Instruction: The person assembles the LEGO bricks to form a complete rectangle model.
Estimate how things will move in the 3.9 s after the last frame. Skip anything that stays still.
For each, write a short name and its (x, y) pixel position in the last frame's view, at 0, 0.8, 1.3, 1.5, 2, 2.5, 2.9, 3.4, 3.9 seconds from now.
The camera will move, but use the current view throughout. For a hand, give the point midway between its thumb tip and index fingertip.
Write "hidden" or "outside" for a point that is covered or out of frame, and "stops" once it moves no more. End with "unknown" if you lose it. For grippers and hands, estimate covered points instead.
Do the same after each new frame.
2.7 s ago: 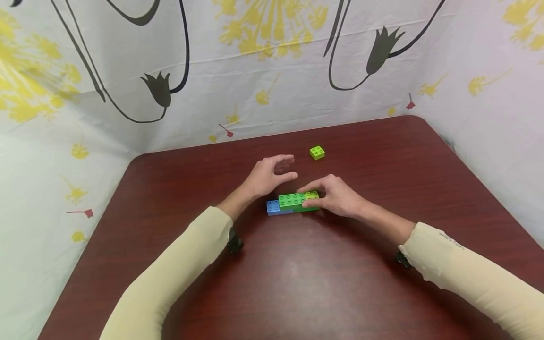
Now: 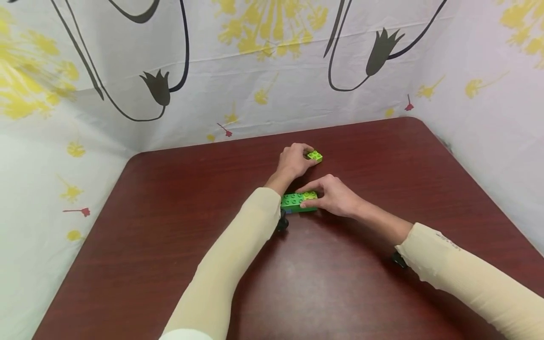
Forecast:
small lime-green square brick: (314, 157) (286, 164) (276, 175) (273, 182) (268, 193) (269, 200) stops
left hand: (320, 154) (292, 163) (281, 175) (277, 183) (273, 194) (273, 202) stops

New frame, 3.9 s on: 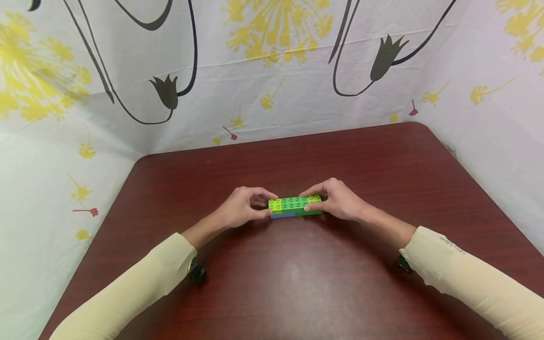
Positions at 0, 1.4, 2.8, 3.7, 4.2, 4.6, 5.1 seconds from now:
small lime-green square brick: (275, 205) (275, 204) (276, 204) (273, 198) (271, 191) (271, 186) (271, 186)
green, blue and lime brick assembly: (295, 207) (295, 206) (295, 206) (294, 200) (291, 193) (290, 189) (290, 188)
left hand: (279, 207) (282, 209) (278, 205) (276, 197) (272, 190) stops
right hand: (307, 204) (309, 204) (320, 202) (320, 193) (318, 186) stops

